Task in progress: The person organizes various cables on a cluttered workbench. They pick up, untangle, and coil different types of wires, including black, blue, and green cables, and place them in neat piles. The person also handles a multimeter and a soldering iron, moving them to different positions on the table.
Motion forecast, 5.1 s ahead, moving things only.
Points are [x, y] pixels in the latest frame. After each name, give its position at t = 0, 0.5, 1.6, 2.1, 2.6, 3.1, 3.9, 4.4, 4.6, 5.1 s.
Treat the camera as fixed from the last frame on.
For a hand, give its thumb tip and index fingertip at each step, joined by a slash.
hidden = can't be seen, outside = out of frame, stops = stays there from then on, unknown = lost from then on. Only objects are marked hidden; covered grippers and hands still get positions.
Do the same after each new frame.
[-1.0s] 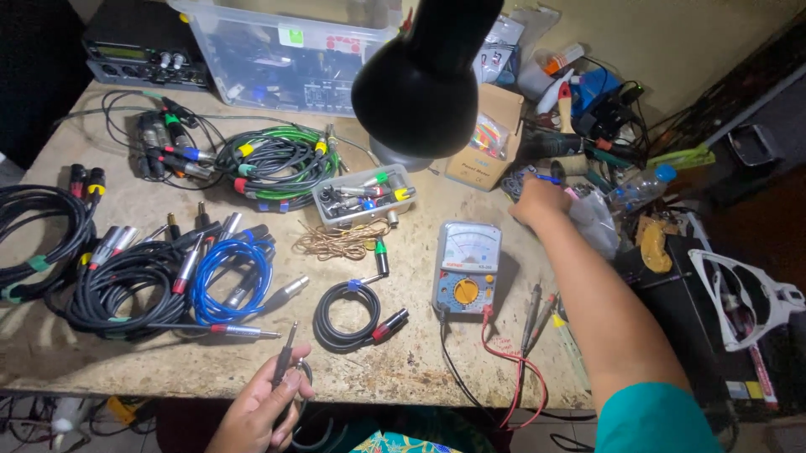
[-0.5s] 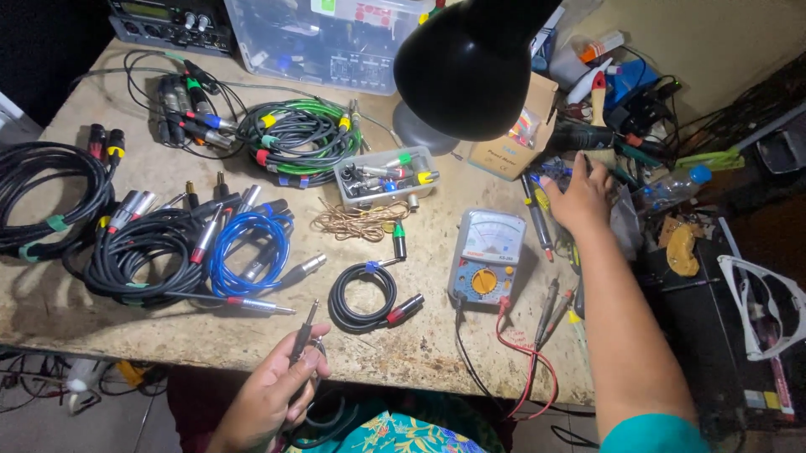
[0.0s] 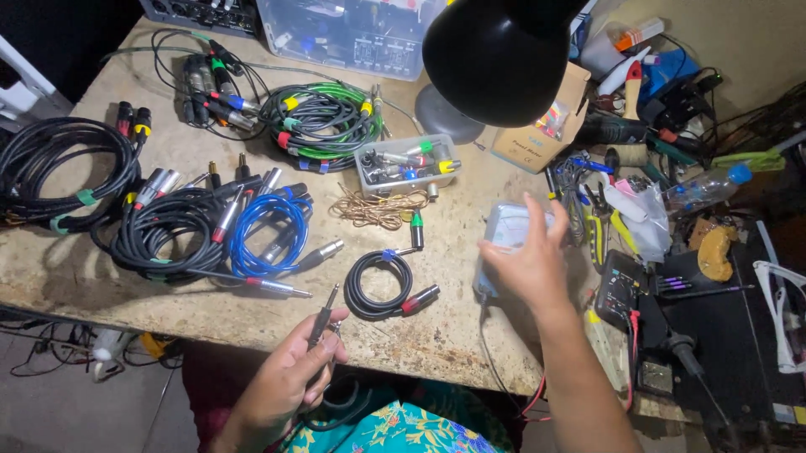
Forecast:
short black jack cable with green tie: [330, 367] [332, 375] [330, 376] [332, 383] [331, 373] [358, 310] [423, 285] [428, 295] stops
gray analog multimeter with orange dial: [506, 245] [556, 255] stops
small clear tub of connectors: [405, 164] [403, 165] [451, 158] stops
copper-colored cable with green and black plug: [379, 209] [379, 209] [407, 184] [521, 143] [512, 155] stops
small coiled black cable with red XLR plug: [380, 284] [380, 284] [380, 284] [380, 284] [380, 284] [381, 188] [383, 195] stops
red and black multimeter test leads: [529, 396] [529, 396] [529, 396] [529, 396] [529, 396] [529, 396] [529, 396] [606, 365] [604, 366] [614, 395]
left hand: [334, 338]/[350, 312] [332, 340]/[348, 311] [316, 357]/[340, 319] [321, 348]/[348, 311] [315, 324]/[341, 284] [357, 257]/[376, 228] [414, 237]/[409, 219] [417, 280]/[403, 278] [408, 268]/[390, 251] [433, 290]/[428, 274]
right hand: [484, 245]/[530, 195] [426, 197]/[430, 174] [415, 193]/[410, 177] [517, 149]/[528, 156] [405, 295]/[394, 248] [384, 218]/[386, 197] [467, 313]/[478, 279] [577, 353]/[576, 352] [574, 344]/[578, 348] [569, 382]/[571, 380]

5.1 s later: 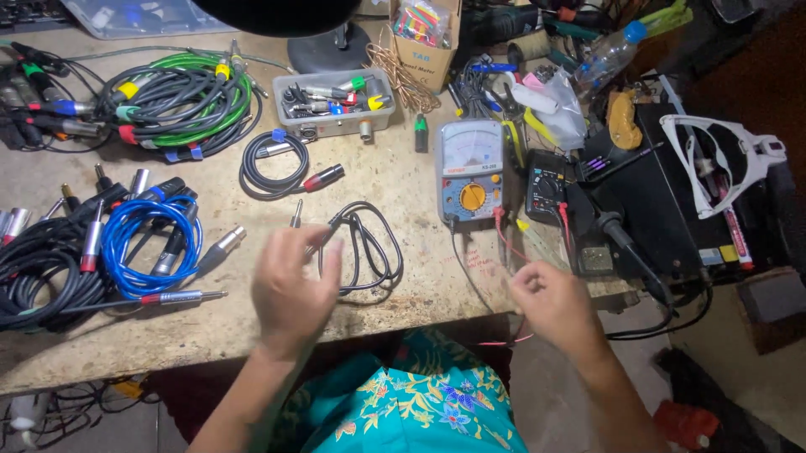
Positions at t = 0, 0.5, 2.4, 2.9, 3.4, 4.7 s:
short black jack cable with green tie: [359, 252] [359, 252] [359, 252] [359, 252] [359, 252] [338, 248]
red and black multimeter test leads: [514, 296] [497, 314] outside outside outside [344, 268]
left hand: [343, 246]/[332, 232] [487, 300]/[482, 313] unknown
right hand: [508, 291]/[511, 289] [501, 340]/[496, 354] [384, 384]/[378, 374] [513, 364]/[492, 354] [494, 361]/[524, 347] [355, 220]/[335, 217]

